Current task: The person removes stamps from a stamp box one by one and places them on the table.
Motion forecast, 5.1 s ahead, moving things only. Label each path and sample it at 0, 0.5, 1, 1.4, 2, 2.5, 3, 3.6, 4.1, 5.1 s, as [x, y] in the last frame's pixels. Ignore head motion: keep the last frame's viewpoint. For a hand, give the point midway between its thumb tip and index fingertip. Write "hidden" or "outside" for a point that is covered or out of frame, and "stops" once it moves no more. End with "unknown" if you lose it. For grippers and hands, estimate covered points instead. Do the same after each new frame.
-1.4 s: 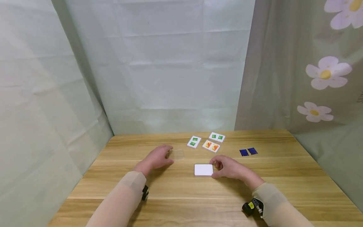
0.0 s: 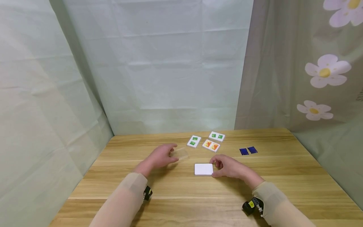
clear plastic lid: [180, 154] [191, 157] [200, 162] [203, 165] [203, 167] stops
left hand: [172, 153] [181, 157] [189, 162] [193, 165] [195, 168] [195, 169] [195, 170] [195, 170] [194, 174] [193, 185]
right hand: [205, 172] [205, 172] [205, 171] [205, 171] [205, 170] [206, 171] [205, 171] [205, 171] [207, 174] [206, 185]

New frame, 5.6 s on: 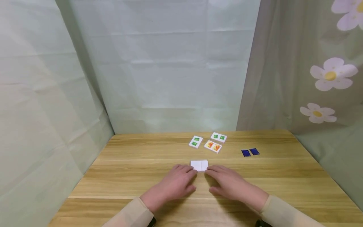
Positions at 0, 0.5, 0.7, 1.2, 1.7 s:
clear plastic lid: [199, 165] [189, 159] [185, 157] [180, 153] [179, 153]
empty white stamp box: [199, 166] [189, 160] [185, 158] [180, 153] [179, 153]
left hand: [190, 181] [180, 174] [177, 171] [171, 165] [171, 164]
right hand: [202, 181] [191, 174] [187, 172] [180, 167] [180, 165]

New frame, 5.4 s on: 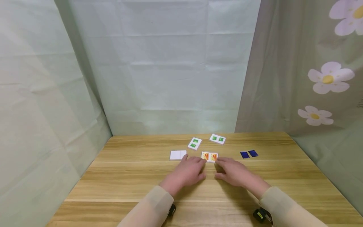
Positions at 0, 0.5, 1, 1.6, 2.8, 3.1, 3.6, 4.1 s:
white box with orange stamps: [209, 157] [208, 163] [208, 166] [208, 167] [209, 172] stops
clear plastic lid: [209, 156] [208, 162] [208, 166] [208, 167] [210, 171] stops
orange and yellow stamp: [214, 157] [213, 162] [212, 166] [213, 167] [214, 171] stops
left hand: [200, 169] [200, 177] [198, 183] [199, 173] [201, 172] stops
right hand: [209, 169] [210, 175] [210, 179] [210, 170] [207, 173] [207, 175] stops

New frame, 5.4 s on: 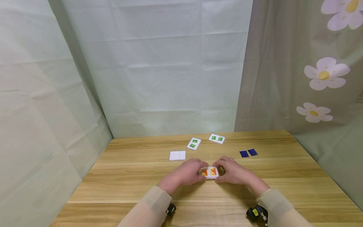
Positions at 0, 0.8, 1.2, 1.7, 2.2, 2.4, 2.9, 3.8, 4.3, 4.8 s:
clear plastic lid: [209, 172] [210, 171] [209, 171] [208, 170] [203, 162] [203, 159] stops
left hand: [201, 174] [202, 173] [202, 173] [198, 170] [195, 162] [195, 160] [196, 157] [197, 158] [198, 158] [198, 165]

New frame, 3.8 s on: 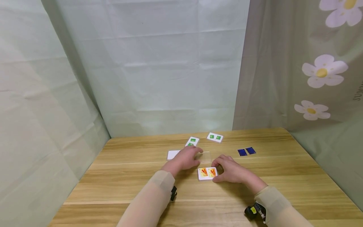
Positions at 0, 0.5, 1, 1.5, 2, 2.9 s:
left hand: [195, 157] [196, 157] [196, 165] [196, 172] [195, 174] [195, 175]

